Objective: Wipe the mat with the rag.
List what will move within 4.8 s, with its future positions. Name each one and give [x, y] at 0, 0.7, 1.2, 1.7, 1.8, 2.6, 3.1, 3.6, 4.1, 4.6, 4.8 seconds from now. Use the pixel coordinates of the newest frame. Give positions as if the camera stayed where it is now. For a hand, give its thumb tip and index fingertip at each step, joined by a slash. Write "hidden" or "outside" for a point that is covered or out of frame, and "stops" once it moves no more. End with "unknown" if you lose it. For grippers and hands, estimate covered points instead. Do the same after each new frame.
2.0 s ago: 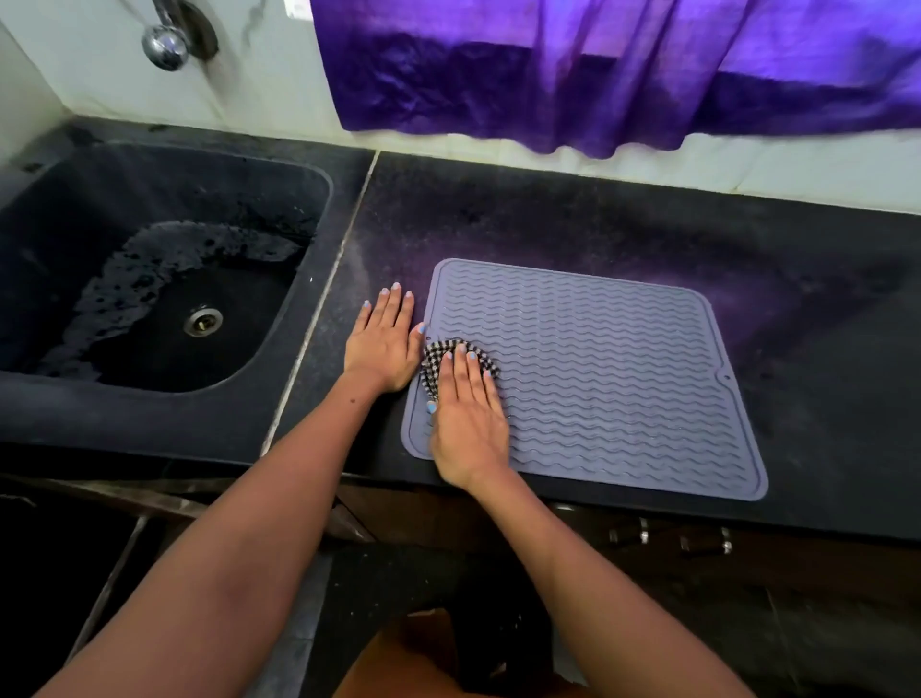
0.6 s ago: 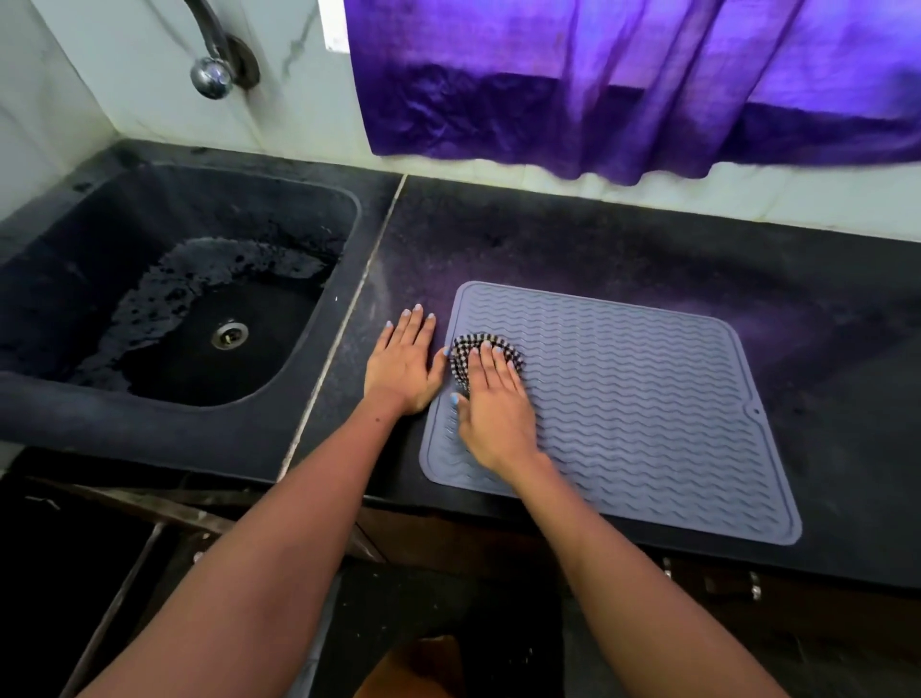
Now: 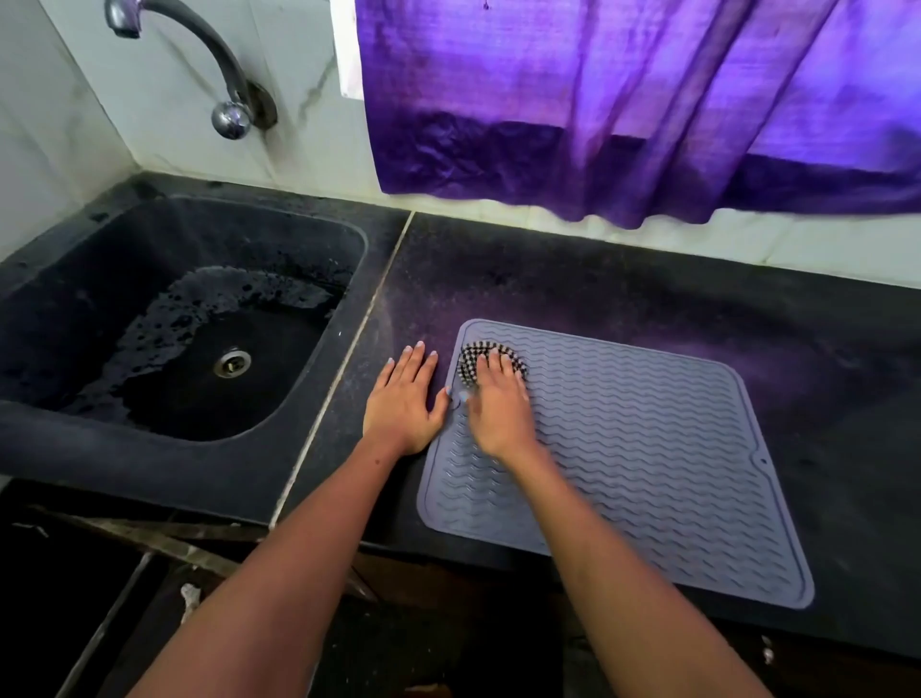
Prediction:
black and white checkered rag: [489, 366] [547, 325] [552, 352] [577, 359] [577, 355] [622, 366] [619, 377] [649, 373] [649, 401] [698, 427] [693, 424]
right hand: [472, 382]/[487, 345] [540, 343]/[552, 319] [550, 339]/[543, 326] [557, 384]/[576, 345] [559, 375]/[571, 342] [595, 392]/[621, 353] [598, 400]/[627, 360] [653, 368]/[649, 355] [622, 428]/[642, 386] [671, 454]/[694, 410] [665, 451]/[689, 406]

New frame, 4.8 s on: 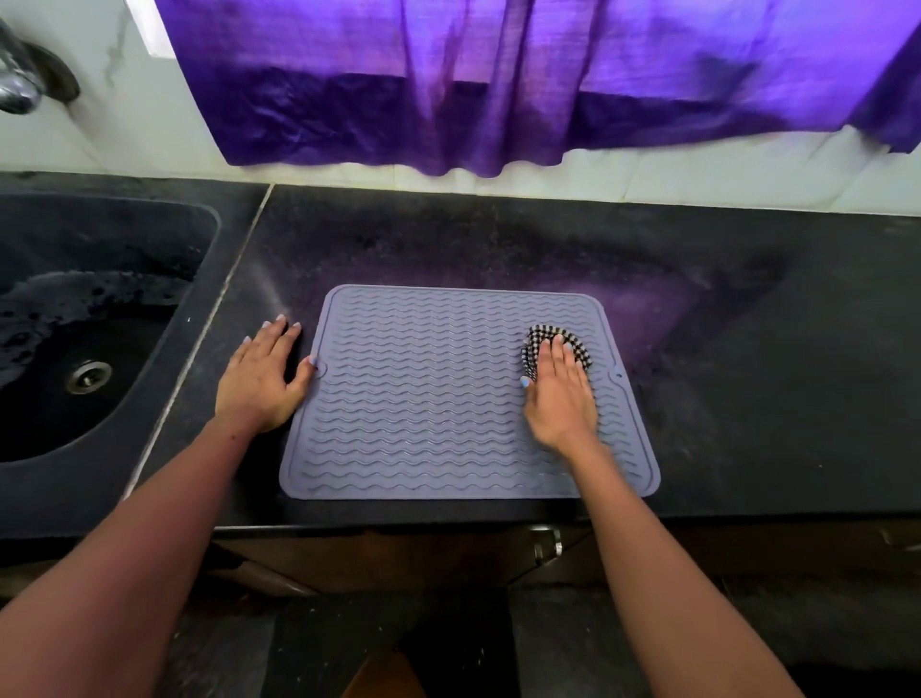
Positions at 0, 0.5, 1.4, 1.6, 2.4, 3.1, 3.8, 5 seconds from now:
black and white checkered rag: [554, 351] [574, 344] [597, 381] [598, 376] [615, 397] [514, 383] [455, 369] [352, 376]
right hand: [532, 381]/[550, 336] [571, 365]/[585, 329] [575, 409]/[600, 362] [569, 404]/[593, 360] [592, 415]/[609, 382] [499, 416]/[508, 366] [448, 393]/[450, 355] [324, 416]/[345, 359]

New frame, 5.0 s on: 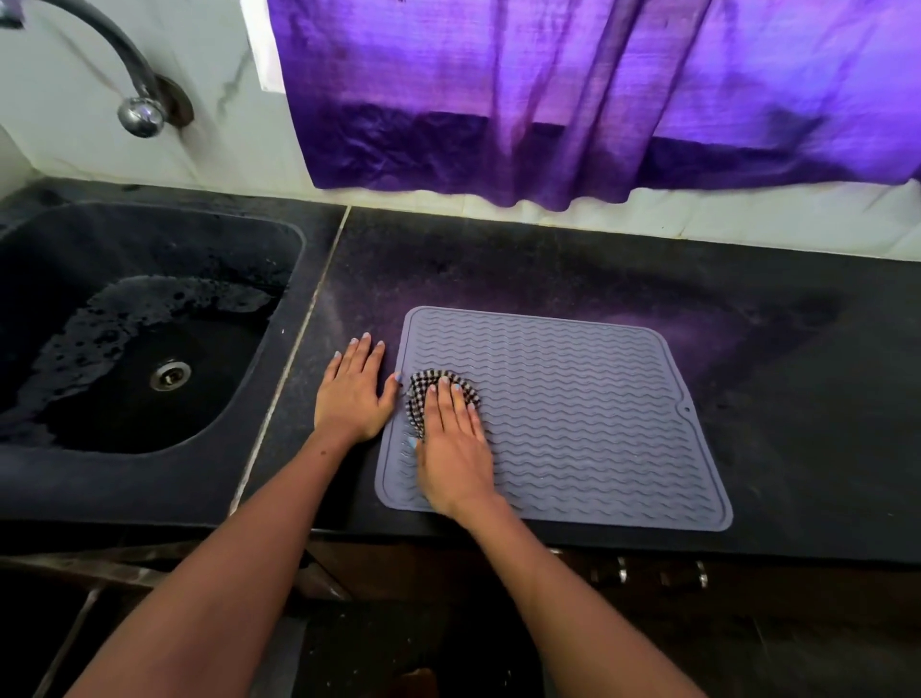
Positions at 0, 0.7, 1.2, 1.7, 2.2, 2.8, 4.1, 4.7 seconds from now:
black and white checkered rag: [440, 396] [426, 417] [418, 403] [422, 369] [438, 346] [530, 298] [582, 324] [597, 330]
right hand: [415, 432]/[434, 380] [400, 455]/[423, 399] [420, 407]/[412, 389] [414, 398]/[416, 355] [436, 366]/[438, 327] [518, 321]/[536, 298] [587, 313]/[575, 309] [589, 344]/[590, 324]

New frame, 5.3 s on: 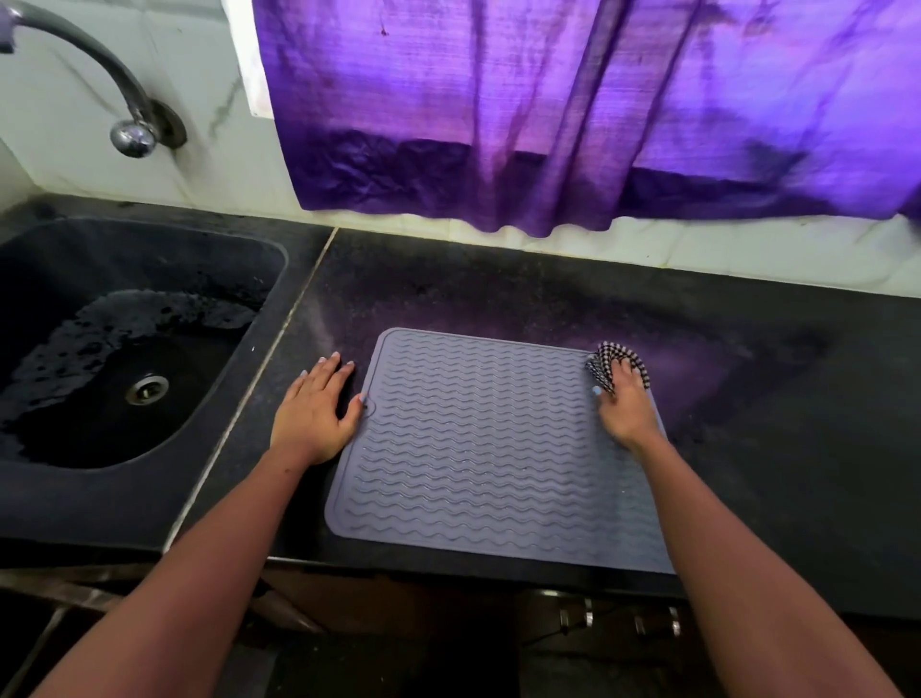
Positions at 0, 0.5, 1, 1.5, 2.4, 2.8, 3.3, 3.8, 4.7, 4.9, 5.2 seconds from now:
black and white checkered rag: [616, 367] [635, 414] [694, 406] [656, 455] [680, 443] [539, 455] [536, 437] [651, 434] [612, 445] stops
left hand: [361, 395]/[346, 362] [360, 396]/[346, 363] [357, 396]/[345, 362] [358, 396]/[345, 363] [359, 394]/[346, 361] [358, 392]/[345, 360] [359, 395]/[345, 360] [390, 388]/[387, 369] [528, 461]/[526, 458] [525, 454]/[517, 455] [470, 423]/[473, 414]
right hand: [597, 387]/[615, 361] [620, 442]/[636, 408] [678, 424]/[688, 405] [647, 482]/[654, 451] [663, 456]/[672, 440] [521, 487]/[539, 438] [536, 465]/[539, 428] [622, 453]/[655, 428] [592, 479]/[614, 442] stops

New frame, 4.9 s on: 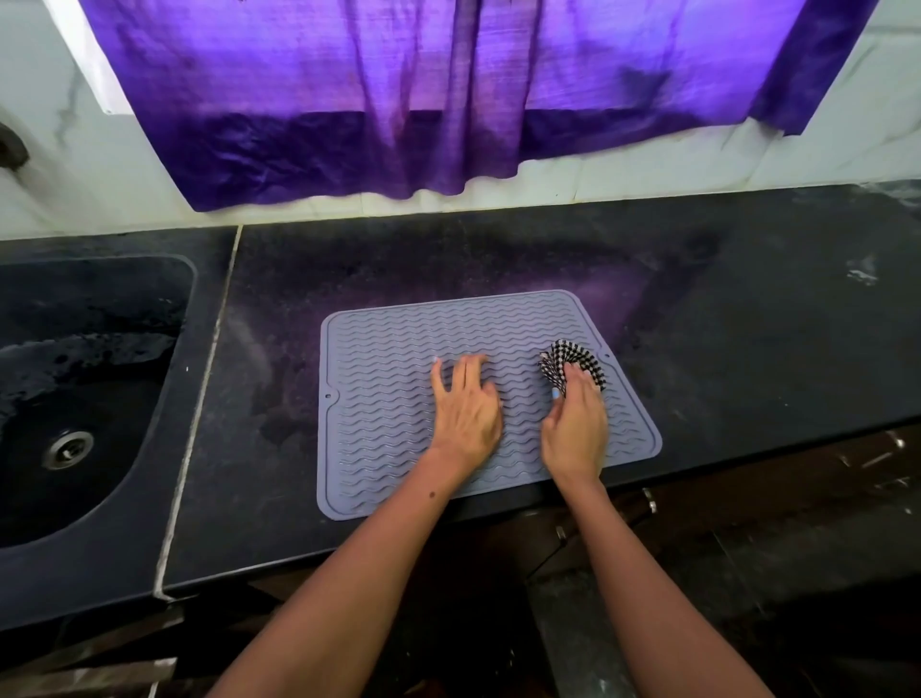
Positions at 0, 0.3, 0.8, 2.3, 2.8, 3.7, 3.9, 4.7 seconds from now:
black and white checkered rag: [571, 366] [570, 366] [574, 364] [441, 382] [454, 355] [502, 363] stops
left hand: [495, 396]/[488, 400] [437, 383]/[438, 373] [279, 376]/[254, 357] [306, 381]/[275, 356] [314, 382]/[277, 357] [442, 489]/[445, 455] [445, 487]/[444, 457] [287, 424]/[294, 411]
right hand: [558, 401]/[569, 364] [558, 402]/[570, 364] [563, 390]/[577, 359] [443, 418]/[438, 366] [454, 377]/[459, 348] [498, 398]/[513, 359] stops

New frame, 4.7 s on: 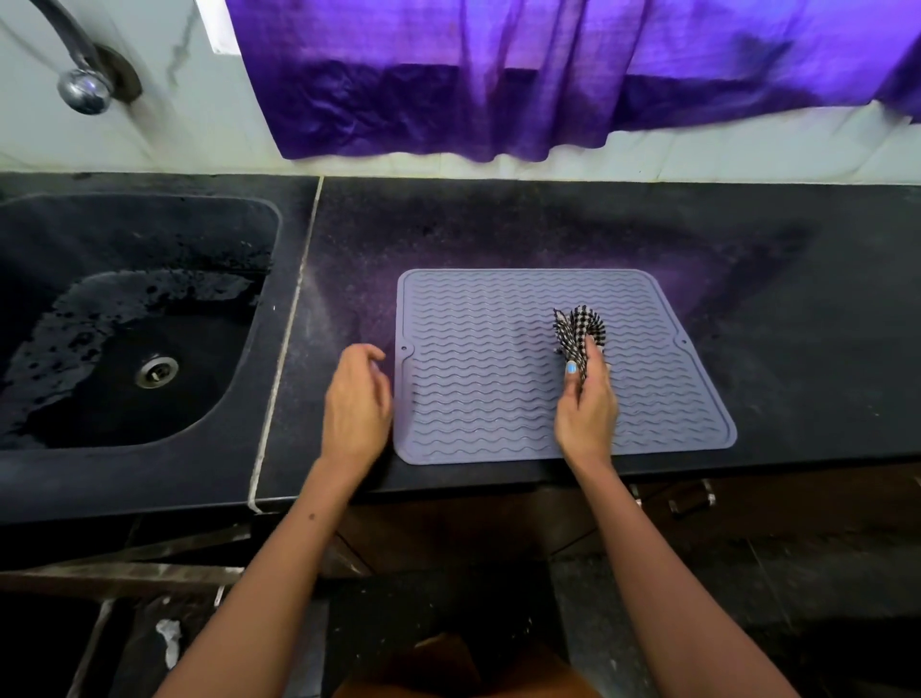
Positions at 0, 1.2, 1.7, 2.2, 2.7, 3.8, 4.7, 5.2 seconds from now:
black and white checkered rag: [578, 335] [561, 293] [575, 319] [604, 318] [603, 317] [546, 279] [525, 279] [430, 317]
left hand: [371, 368]/[378, 358] [406, 344]/[399, 314] [406, 343]/[396, 313] [517, 352]/[446, 294] [510, 353]/[464, 298] [505, 354]/[456, 298] [390, 305]/[368, 295] [391, 315]/[373, 291]
right hand: [567, 373]/[590, 335] [563, 324]/[564, 290] [583, 312]/[571, 306] [596, 350]/[608, 314] [594, 350]/[608, 313] [548, 311]/[561, 274] [526, 319]/[535, 274] [443, 341]/[427, 306]

